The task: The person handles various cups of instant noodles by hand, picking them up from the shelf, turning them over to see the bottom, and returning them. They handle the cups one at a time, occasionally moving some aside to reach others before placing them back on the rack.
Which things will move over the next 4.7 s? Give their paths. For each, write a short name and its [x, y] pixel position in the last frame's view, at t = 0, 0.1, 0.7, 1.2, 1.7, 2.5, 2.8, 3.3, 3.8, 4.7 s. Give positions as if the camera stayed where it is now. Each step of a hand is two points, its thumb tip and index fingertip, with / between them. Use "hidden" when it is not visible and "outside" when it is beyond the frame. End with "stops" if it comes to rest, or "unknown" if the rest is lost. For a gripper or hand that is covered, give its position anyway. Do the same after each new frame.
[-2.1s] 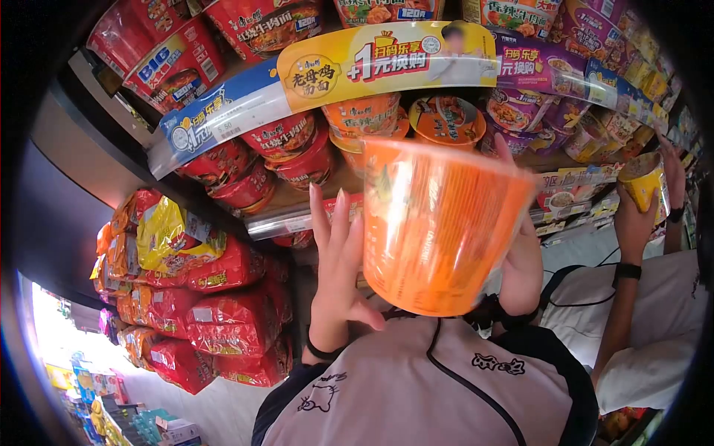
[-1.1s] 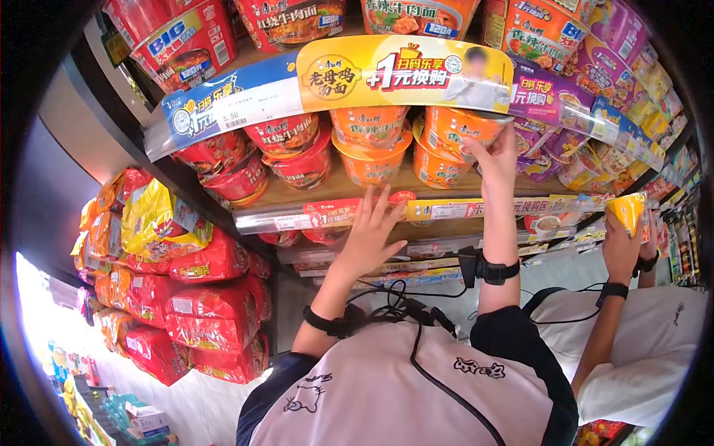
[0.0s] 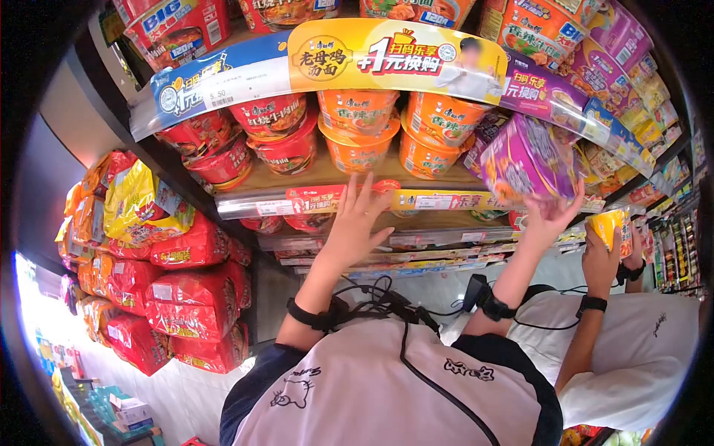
purple instant noodle cup: [529, 163] [515, 185] [410, 252] [403, 248] [397, 229] [385, 256] [391, 252] [359, 245] [364, 236] [385, 239]
left hand: [388, 229]/[392, 191] [394, 228]/[397, 186] [383, 258]/[326, 198] [390, 290]/[330, 183] [391, 278]/[345, 195] [371, 261]/[304, 188] [345, 246]/[293, 230] [329, 247]/[282, 245] [349, 241]/[300, 222] [394, 265]/[340, 193]
right hand: [524, 194]/[575, 178] [535, 218]/[570, 182] [502, 280]/[463, 219] [503, 284]/[461, 249] [473, 276]/[437, 273] [466, 253]/[457, 235] [465, 320]/[477, 300] [426, 312]/[430, 291] [426, 286]/[438, 266] [443, 267]/[447, 235]

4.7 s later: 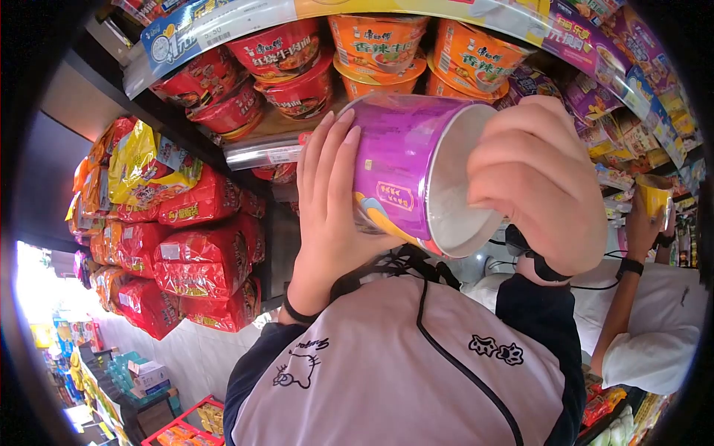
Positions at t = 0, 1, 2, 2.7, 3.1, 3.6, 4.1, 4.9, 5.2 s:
orange instant noodle cup: [475, 55] [475, 55] [475, 55] [475, 55] [475, 55] [475, 55] [478, 56] [489, 149] [475, 170]
purple instant noodle cup: [415, 174] [445, 220] [447, 230] [561, 133] [572, 94] [553, 77] [554, 68] stops
left hand: [419, 217]/[356, 125] [429, 264]/[385, 153] [395, 221]/[350, 220] [415, 187]/[414, 128] [404, 188]/[390, 135] [397, 184]/[393, 136] [397, 186]/[405, 140] [408, 186]/[404, 127] [420, 192]/[394, 121]
right hand: [483, 222]/[490, 182] [459, 240]/[495, 146] [499, 217]/[489, 179] [561, 163]/[578, 148] [570, 102]/[590, 99] [552, 79]/[584, 83] [472, 63]/[526, 43] [547, 202]/[546, 117] [535, 213]/[500, 131]

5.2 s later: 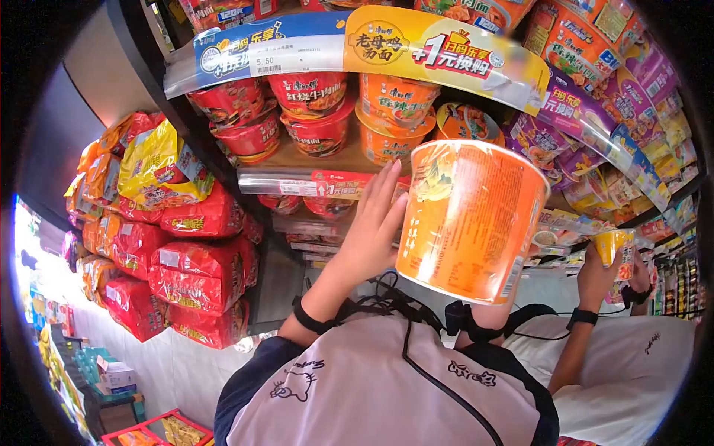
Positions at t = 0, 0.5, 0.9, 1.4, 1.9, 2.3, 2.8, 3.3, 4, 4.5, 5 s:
orange instant noodle cup: [471, 221] [440, 218] [443, 212] [450, 232] [487, 183] [493, 137] [479, 121] stops
orange instant noodle cup: [398, 100] [398, 100] [398, 100] [398, 100] [398, 100] [398, 100] [398, 100] [394, 103] [396, 155] [379, 179] [383, 201]
left hand: [420, 236]/[407, 174] [416, 240]/[379, 163] [417, 233]/[372, 158] [410, 230]/[382, 165] [403, 223]/[408, 170] [399, 219]/[407, 176] [398, 220]/[407, 176] [396, 221]/[407, 177] [396, 211]/[391, 172] [365, 223]/[347, 177] [310, 227]/[265, 162]
right hand: [516, 257]/[493, 188] [502, 241]/[461, 209] [493, 222]/[450, 219] [507, 257]/[472, 193] [502, 240]/[512, 177] [486, 155]/[522, 129] [475, 124]/[512, 110] [391, 109]/[434, 77] [422, 211]/[469, 125] [447, 202]/[426, 139] [417, 214]/[404, 169]

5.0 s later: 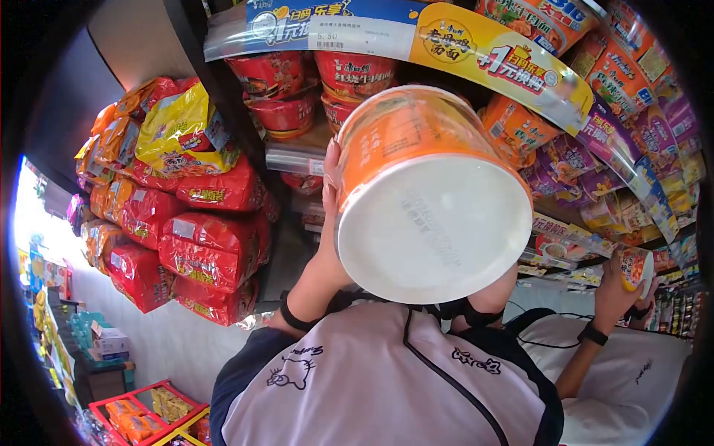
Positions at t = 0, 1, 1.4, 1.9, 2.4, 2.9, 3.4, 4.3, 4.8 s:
orange instant noodle cup: [430, 195] [483, 188] [468, 195] [467, 127] [446, 102] [443, 103] [452, 86] stops
red instant noodle cup: [356, 72] [356, 72] [356, 72] [356, 72] [357, 81] [348, 97] [351, 107] [335, 158] [342, 156]
left hand: [366, 212]/[319, 139] [448, 263]/[437, 192] [455, 266]/[426, 193] [407, 173]/[367, 113] [379, 85]/[322, 46] [353, 109]/[295, 73] [360, 147]/[299, 92] [318, 221]/[291, 137] [320, 224]/[295, 137]
right hand: [463, 213]/[447, 166] [532, 215]/[523, 138] [502, 250]/[481, 165] [469, 168]/[487, 122] [446, 99]/[473, 85] [445, 105]/[473, 91] [416, 136]/[438, 90] [426, 131]/[427, 67] [432, 89]/[417, 71]

